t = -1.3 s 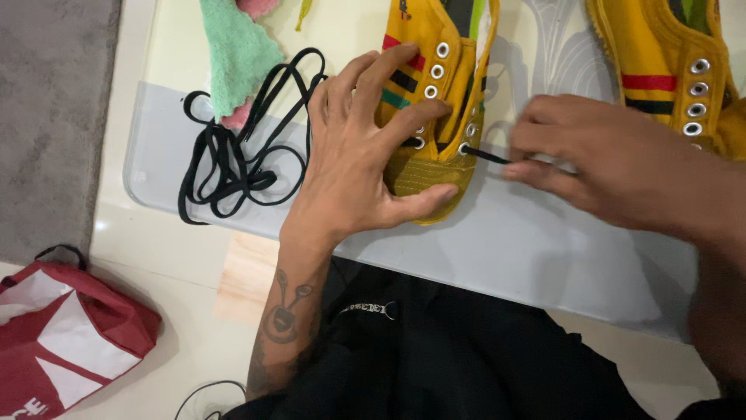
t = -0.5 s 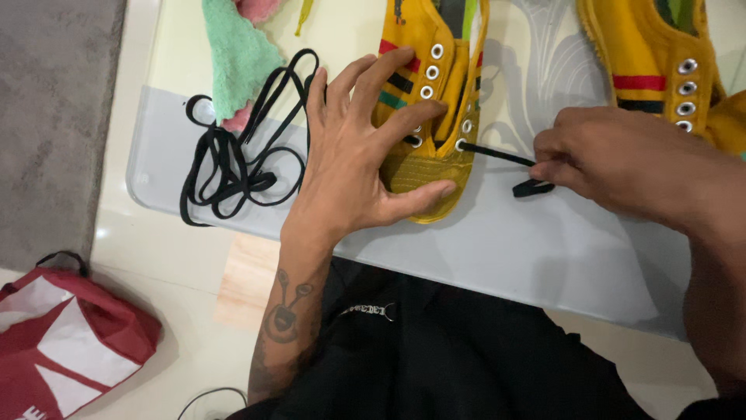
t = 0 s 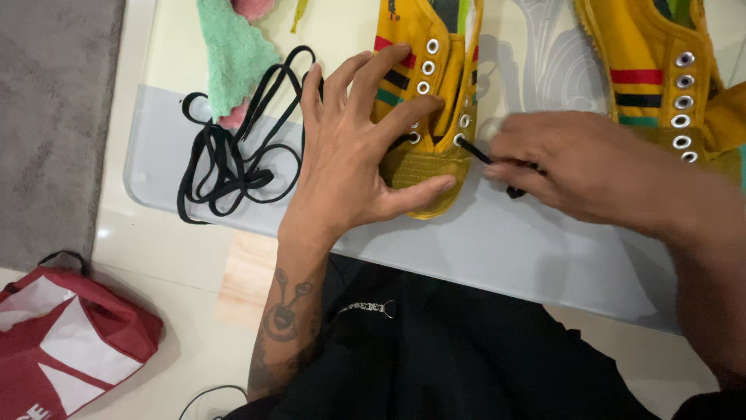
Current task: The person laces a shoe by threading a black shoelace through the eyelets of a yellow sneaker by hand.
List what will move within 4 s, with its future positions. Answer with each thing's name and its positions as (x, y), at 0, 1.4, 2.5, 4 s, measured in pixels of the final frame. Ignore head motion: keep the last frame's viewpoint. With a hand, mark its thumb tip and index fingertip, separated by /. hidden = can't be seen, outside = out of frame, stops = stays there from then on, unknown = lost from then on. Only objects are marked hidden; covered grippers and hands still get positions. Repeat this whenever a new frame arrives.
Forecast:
yellow canvas sneaker: (434, 93) (431, 89) (426, 90) (426, 45)
black shoelace: (476, 152) (486, 149) (483, 140) (461, 124)
left hand: (456, 179)/(436, 107) (442, 174)/(413, 111) (347, 165)/(344, 173) (441, 190)/(457, 137)
right hand: (488, 179)/(513, 179) (512, 174)/(521, 166) (511, 190)/(524, 180) (493, 230)/(506, 238)

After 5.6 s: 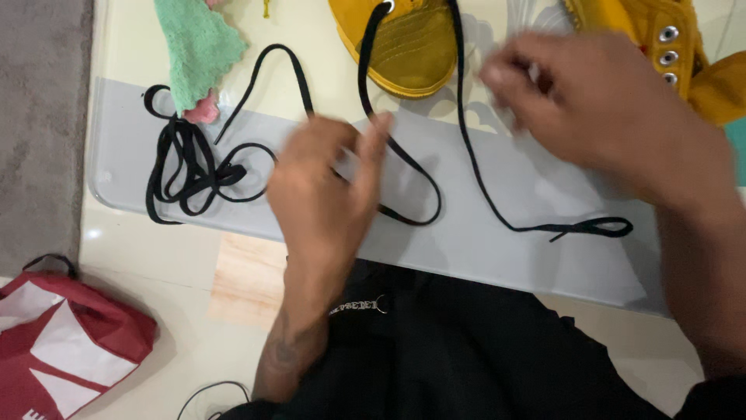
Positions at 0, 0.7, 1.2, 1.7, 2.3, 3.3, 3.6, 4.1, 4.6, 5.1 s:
yellow canvas sneaker: (396, 37) (404, 13) (398, 18) (391, 39) (391, 39) (373, 18) (377, 30) (377, 30) (377, 30) outside
black shoelace: (406, 157) (458, 9) (442, 31) (449, 37) (401, 162) (409, 160) (420, 200) (430, 196) (423, 195) (423, 195)
left hand: (381, 121)/(357, 156) (430, 90)/outside (429, 118)/(391, 18) (336, 116)/(344, 73) (423, 209)/(410, 207) (440, 212)/(432, 205) (449, 266)/(434, 262) (414, 269)/(402, 266) (392, 189)/(371, 177) (373, 47)/(331, 15)
right hand: (491, 82)/(491, 85) (480, 27)/(492, 35) (450, 44)/(465, 40) (497, 154)/(518, 93) (471, 178)/(471, 170) (436, 177)/(448, 172) (482, 181)/(471, 141) (488, 255)/(503, 248) (466, 207)/(480, 195) (396, 45)/outside

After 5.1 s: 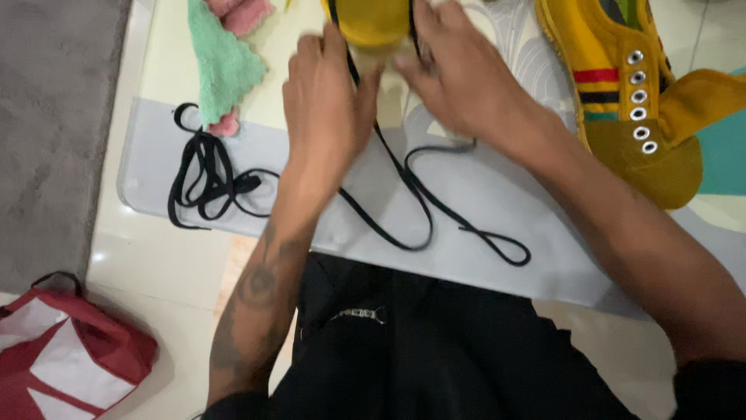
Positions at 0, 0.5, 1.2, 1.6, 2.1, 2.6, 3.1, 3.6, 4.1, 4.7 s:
yellow canvas sneaker: (373, 19) outside outside outside hidden hidden hidden outside outside (383, 31)
black shoelace: (408, 175) (403, 169) (421, 171) (434, 206) (410, 237) (376, 232) (385, 181) (381, 174) (381, 174) (419, 192)
left hand: (377, 65)/(340, 37) (374, 55)/(374, 63) (424, 191)/(423, 198) (439, 226)/(430, 231) (368, 254)/(375, 238) (379, 251)/(370, 250) (401, 176)/(373, 184) outside (369, 43)/(363, 15) (387, 126)/(371, 112)
right hand: (398, 63)/(399, 9) (399, 45)/outside (439, 206)/(433, 198) (442, 230)/(453, 232) (474, 255)/(461, 209) (482, 197)/(466, 197) (416, 177)/(432, 175) (394, 18)/outside (420, 71)/(428, 8) (435, 121)/(445, 98)

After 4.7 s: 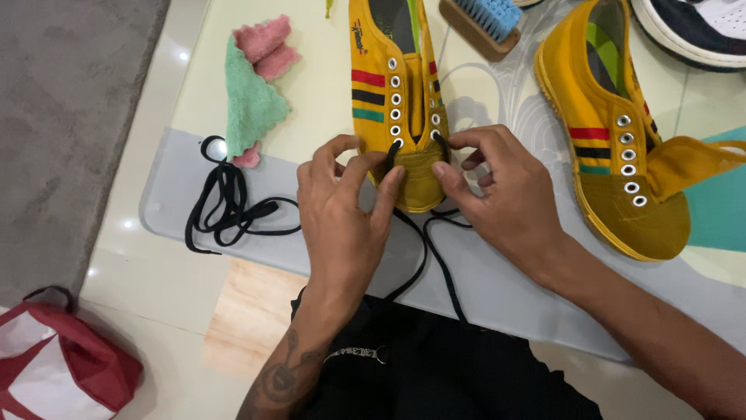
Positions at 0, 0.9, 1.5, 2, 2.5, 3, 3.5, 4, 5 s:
black shoelace: (424, 231) (389, 150) (370, 168) (358, 145) (472, 132) (475, 177) (476, 180) (433, 164) (464, 108)
left hand: (397, 170)/(383, 156) (369, 181)/(370, 178) (373, 183)/(361, 208) (312, 147)/(303, 158) (448, 206)/(400, 225) (437, 234)/(433, 250) (424, 231)/(427, 229) (365, 188)/(373, 183) (412, 102)/(420, 101)
right hand: (441, 167)/(451, 146) (433, 171)/(450, 139) (462, 180)/(467, 165) (462, 201)/(479, 184) (526, 127)/(544, 132) (519, 152)/(541, 104) (532, 135)/(499, 128) (485, 195)/(499, 114) (498, 130)/(508, 139)

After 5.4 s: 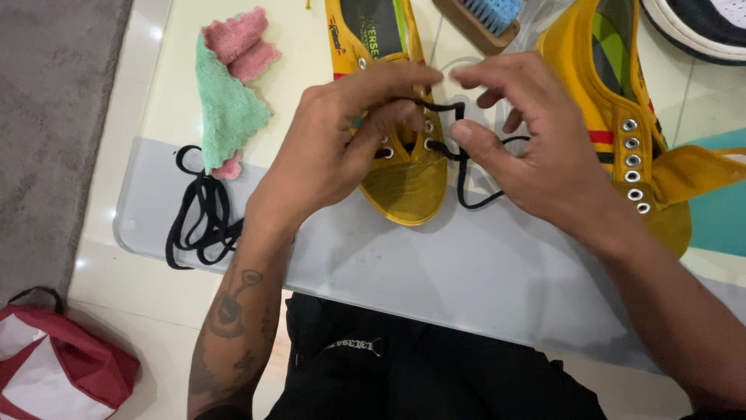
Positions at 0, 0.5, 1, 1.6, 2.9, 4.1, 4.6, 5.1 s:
black shoelace: (460, 134) (457, 147) (451, 154) (392, 131) (381, 168) (370, 167) (370, 142) (344, 138)
left hand: (403, 106)/(436, 82) (369, 132)/(353, 133) (387, 115)/(364, 144) (368, 116)/(342, 149) (367, 127)/(346, 153) (357, 143)/(356, 147) (354, 134)/(358, 117) (237, 115)/(211, 80)
right hand: (456, 125)/(453, 77) (471, 130)/(469, 131) (461, 112)/(446, 116) (407, 136)/(398, 124) (413, 147)/(401, 133) (406, 150)/(403, 140) (426, 131)/(416, 128) (411, 174)/(402, 131)

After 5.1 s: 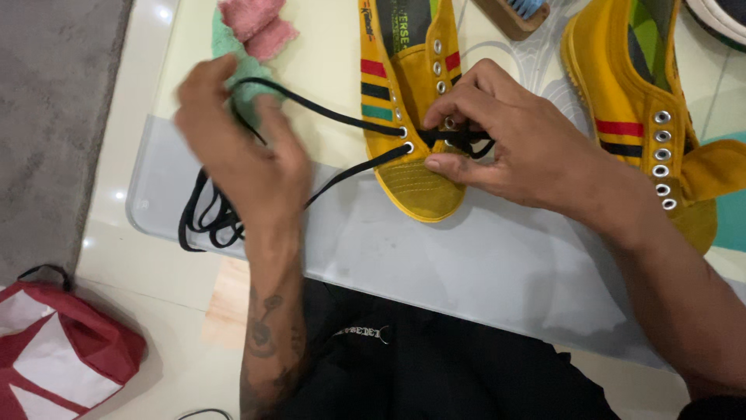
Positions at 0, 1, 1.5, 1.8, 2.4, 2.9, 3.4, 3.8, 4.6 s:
yellow canvas sneaker: (413, 93) (412, 95) (418, 100) (443, 134) (454, 145) (455, 143) (452, 143) (450, 145) (454, 148)
black shoelace: (367, 126) (376, 121) (447, 152) (419, 189) (424, 183) (459, 196) (434, 202) (423, 195) (423, 189)
left hand: (260, 99)/(235, 61) (303, 95)/(303, 106) (400, 141)/(390, 137) (424, 184)/(414, 184) (441, 193)/(428, 168) (426, 197)/(432, 183) (429, 187)/(433, 184) (393, 184)/(405, 186) (405, 175)/(402, 191)
right hand: (433, 166)/(426, 121) (432, 166)/(428, 126) (438, 173)/(438, 138) (462, 222)/(474, 197) (475, 233)/(466, 197) (475, 197)/(472, 190) (475, 191)/(457, 176) (456, 183)/(457, 181) (472, 216)/(455, 175)

